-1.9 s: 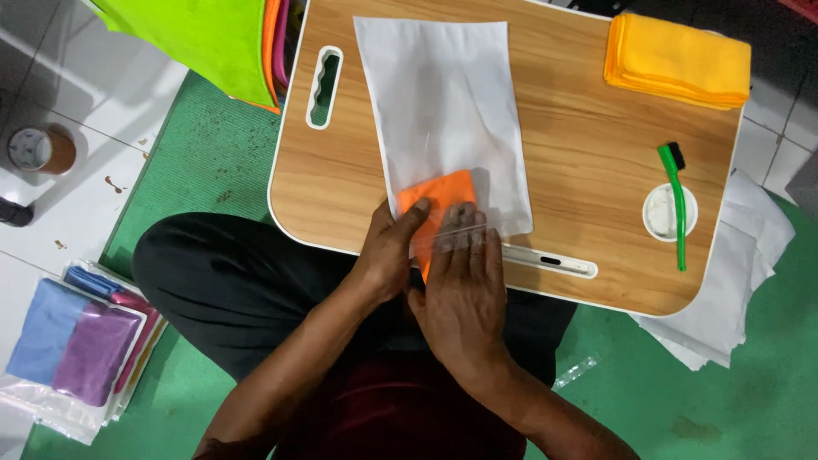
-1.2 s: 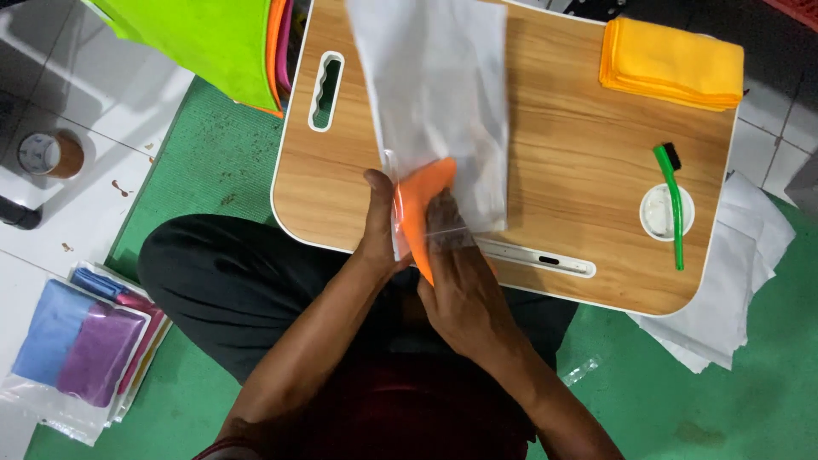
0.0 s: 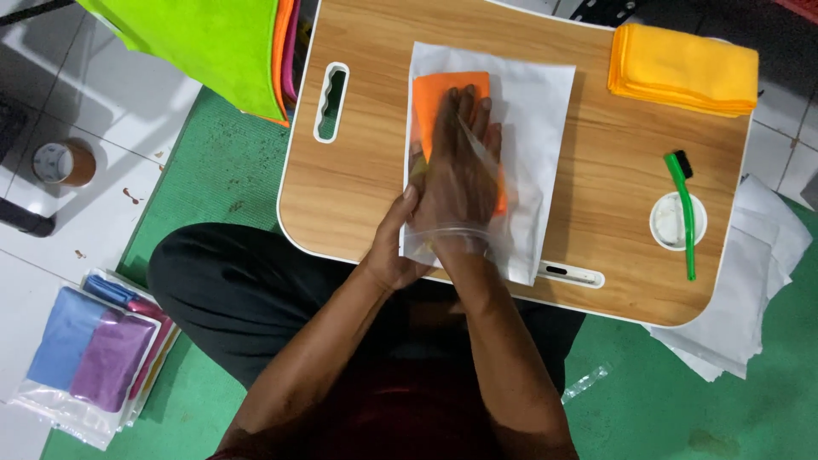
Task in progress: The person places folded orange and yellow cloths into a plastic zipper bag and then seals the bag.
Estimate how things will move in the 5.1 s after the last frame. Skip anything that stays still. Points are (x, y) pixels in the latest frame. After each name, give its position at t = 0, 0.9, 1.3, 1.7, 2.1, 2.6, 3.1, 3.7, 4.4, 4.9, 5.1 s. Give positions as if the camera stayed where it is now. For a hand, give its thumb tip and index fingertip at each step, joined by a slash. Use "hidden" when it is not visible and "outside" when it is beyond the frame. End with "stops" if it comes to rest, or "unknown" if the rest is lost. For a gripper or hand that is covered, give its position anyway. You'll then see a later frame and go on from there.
white and clear zipper bag: (486, 160) (455, 185) (448, 186) (446, 188) (444, 196) (445, 202) (444, 214) (454, 207) (462, 203) (459, 206) (453, 199)
folded orange cloth: (458, 144) (434, 161) (424, 159) (424, 162) (419, 172) (400, 186) (396, 198) (409, 208) (412, 208) (411, 210) (405, 205)
left hand: (410, 192)/(446, 177) (438, 288)/(427, 276) (434, 289)/(420, 268) (451, 292)/(434, 267) (451, 310)/(427, 245) (418, 114)/(427, 73) (449, 99)/(448, 93) (432, 87)/(433, 89) (430, 81)/(429, 83) (431, 86)/(430, 89) (471, 166)/(481, 130)
right hand: (417, 157)/(454, 95) (390, 175)/(407, 125) (386, 172)/(399, 123) (387, 181)/(390, 133) (389, 188)/(393, 151) (376, 229)/(376, 184) (376, 237)/(373, 187) (434, 266)/(429, 202) (443, 271)/(432, 210) (444, 281)/(422, 225) (425, 271)/(419, 213)

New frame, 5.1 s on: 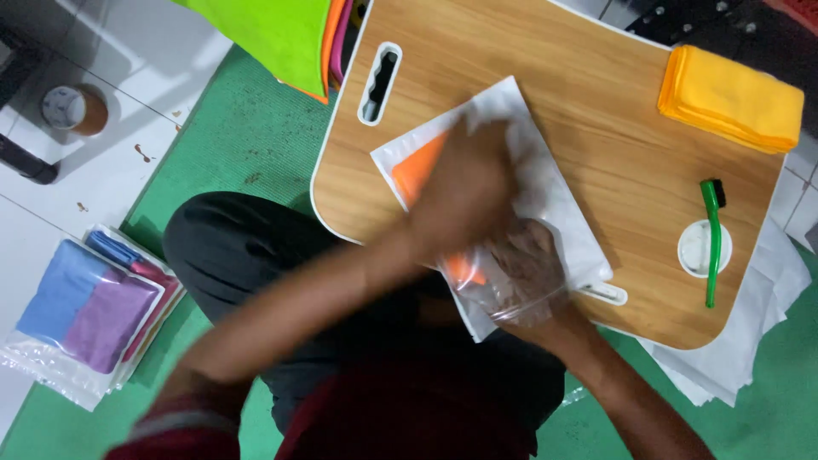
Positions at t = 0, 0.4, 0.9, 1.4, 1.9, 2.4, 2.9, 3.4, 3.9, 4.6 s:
white and clear zipper bag: (496, 208) (473, 204) (459, 206) (450, 205) (448, 208) (444, 202) (431, 201) (427, 198) (423, 199) (411, 197)
folded orange cloth: (445, 208) (433, 201) (422, 207) (413, 202) (413, 190) (406, 188) (391, 181) (384, 181) (379, 179) (371, 185)
left hand: (517, 176)/(534, 140) (542, 307)/(549, 272) (504, 333)/(541, 296) (527, 298)/(525, 287) (513, 313)/(512, 304) (412, 308)/(420, 273) (396, 323)/(393, 271) (412, 303)/(424, 300) (417, 303)/(421, 312) (380, 181)/(385, 124)
right hand: (456, 279)/(460, 220) (444, 259)/(436, 210) (434, 275)/(416, 231) (403, 290)/(400, 220) (392, 274)/(385, 213) (407, 268)/(387, 212) (385, 257)/(367, 205) (387, 255)/(363, 204) (381, 233)/(348, 199) (380, 259)/(377, 210)

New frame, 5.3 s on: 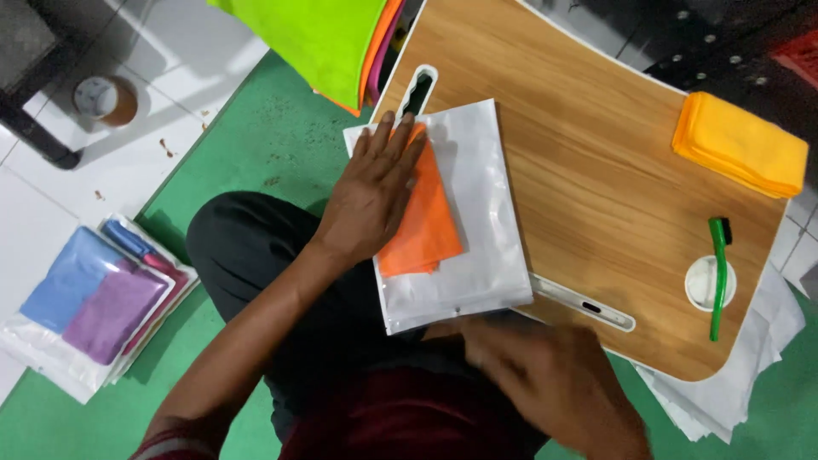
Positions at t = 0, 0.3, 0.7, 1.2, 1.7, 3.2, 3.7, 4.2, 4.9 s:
white and clear zipper bag: (441, 217) (440, 221) (450, 215) (438, 203) (456, 205) (452, 185) (463, 169) (466, 166) (456, 165)
folded orange cloth: (412, 204) (401, 202) (418, 200) (403, 190) (418, 205) (411, 197) (417, 190) stops
left hand: (413, 182)/(420, 131) (410, 187)/(418, 136) (393, 185)/(410, 147) (403, 249)/(393, 204) (458, 320)/(439, 257) (437, 208)/(452, 179) (496, 144)/(496, 121) (509, 140)/(497, 119) (498, 121)/(486, 106)
right hand: (480, 356)/(458, 330) (398, 250)/(418, 190) (511, 348)/(490, 341) (491, 290)/(486, 298) (518, 295)/(529, 275) (480, 209)/(481, 202) (472, 220)/(482, 221) (472, 228)/(476, 201) (480, 218)/(482, 200)

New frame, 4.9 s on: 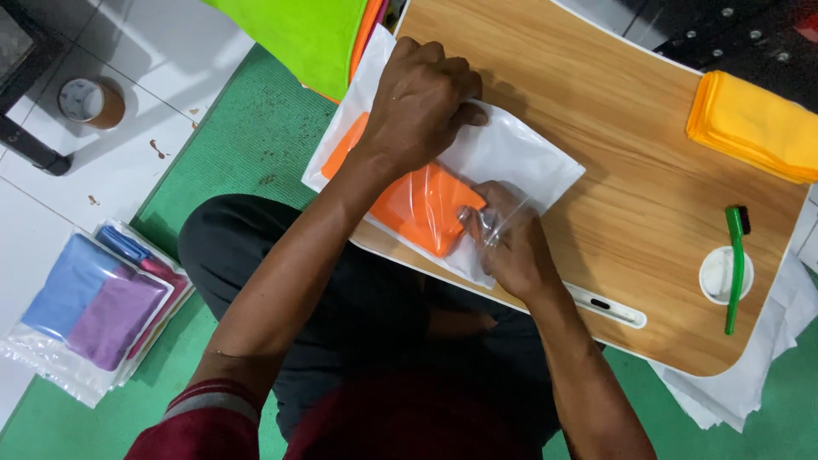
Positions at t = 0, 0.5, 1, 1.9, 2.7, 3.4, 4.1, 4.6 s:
white and clear zipper bag: (441, 162) (439, 157) (438, 155) (441, 147) (448, 159) (428, 164) (412, 168) (419, 172)
folded orange cloth: (404, 188) (404, 185) (407, 183) (410, 174) (416, 188) (404, 191) (394, 202) (396, 205)
left hand: (481, 115)/(469, 101) (483, 109)/(472, 97) (490, 109)/(477, 92) (489, 93)/(475, 87) (373, 153)/(326, 103) (347, 176)/(330, 156) (334, 170)/(322, 170) (341, 175)/(324, 157)
right hand: (468, 216)/(470, 197) (458, 221)/(456, 195) (456, 232)/(452, 220) (454, 224)/(455, 213) (435, 240)/(436, 204) (444, 224)/(455, 230) (456, 231)/(464, 237) (448, 233)/(476, 247)

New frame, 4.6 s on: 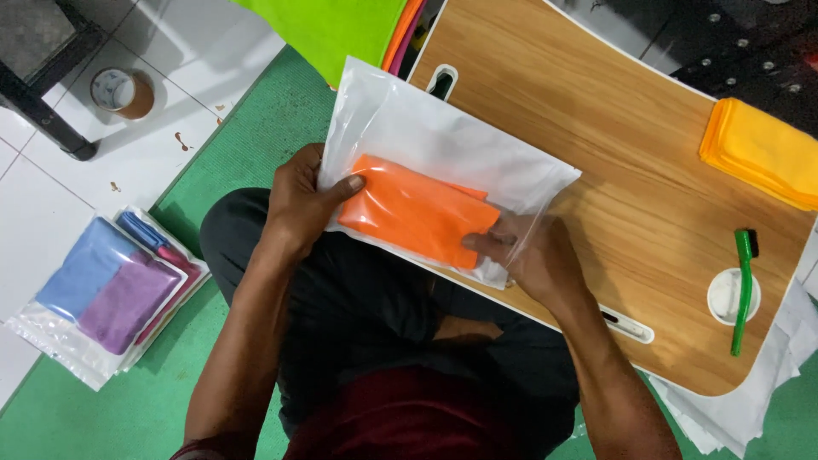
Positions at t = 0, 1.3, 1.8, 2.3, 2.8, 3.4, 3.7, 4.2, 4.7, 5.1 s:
white and clear zipper bag: (441, 179) (462, 164) (453, 160) (485, 153) (496, 159) (503, 160) (486, 158) stops
folded orange cloth: (417, 211) (429, 176) (417, 173) (447, 149) (462, 149) (468, 142) (455, 128) (458, 135) (455, 131) (462, 135)
left hand: (365, 179)/(349, 160) (522, 305)/(509, 222) (551, 205)/(545, 194) (548, 228)/(547, 250) (457, 265)/(473, 226) (428, 239)/(418, 187) (420, 249)/(393, 171) (427, 268)/(406, 173) (459, 136)/(475, 87) (466, 142)/(450, 72)
right hand: (467, 241)/(494, 256) (473, 256)/(475, 215) (466, 231)/(437, 193) (454, 238)/(474, 198) (451, 223)/(444, 176) (470, 214)/(441, 162) (460, 201)/(437, 142) (449, 208)/(446, 149) (429, 248)/(465, 179) (419, 279)/(480, 204)

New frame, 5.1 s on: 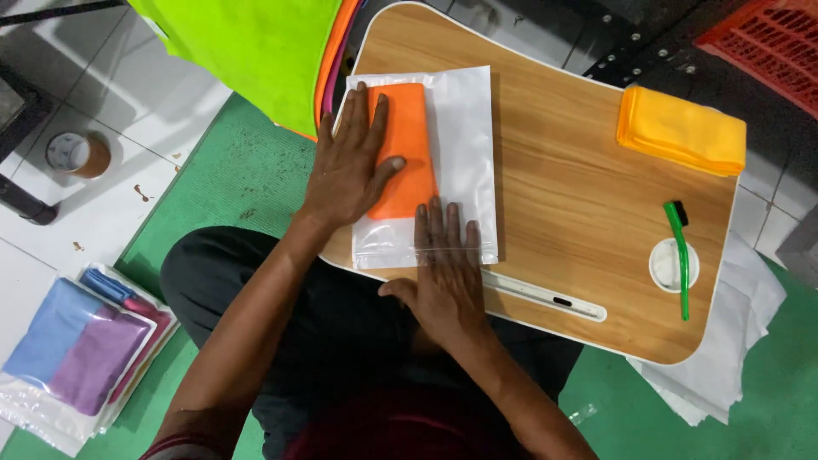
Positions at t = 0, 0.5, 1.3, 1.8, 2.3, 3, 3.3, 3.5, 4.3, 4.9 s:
white and clear zipper bag: (422, 169) (422, 171) (416, 202) stops
folded orange cloth: (397, 152) (395, 152) (394, 181) (391, 176) (384, 178) stops
folded yellow cloth: (683, 130) (683, 130) (683, 130) (674, 130) (571, 184) (469, 294) (454, 304) (449, 332) (468, 365) (444, 342)
left hand: (402, 158)/(381, 100) (403, 153)/(381, 96) (388, 195)/(402, 151) (376, 220)/(383, 170) (503, 326)/(505, 256) (451, 295)/(446, 255) (422, 288)/(421, 262) (422, 311)/(420, 270) (424, 422)/(438, 344) (438, 373)/(435, 315)
right hand: (376, 288)/(421, 211) (372, 287)/(417, 201) (533, 309)/(529, 304) (694, 131)/(696, 90) (596, 225)/(626, 208) (486, 314)/(489, 301) (483, 324)/(483, 315) (476, 340)/(475, 321) (516, 328)/(527, 268) (474, 329)/(466, 310)

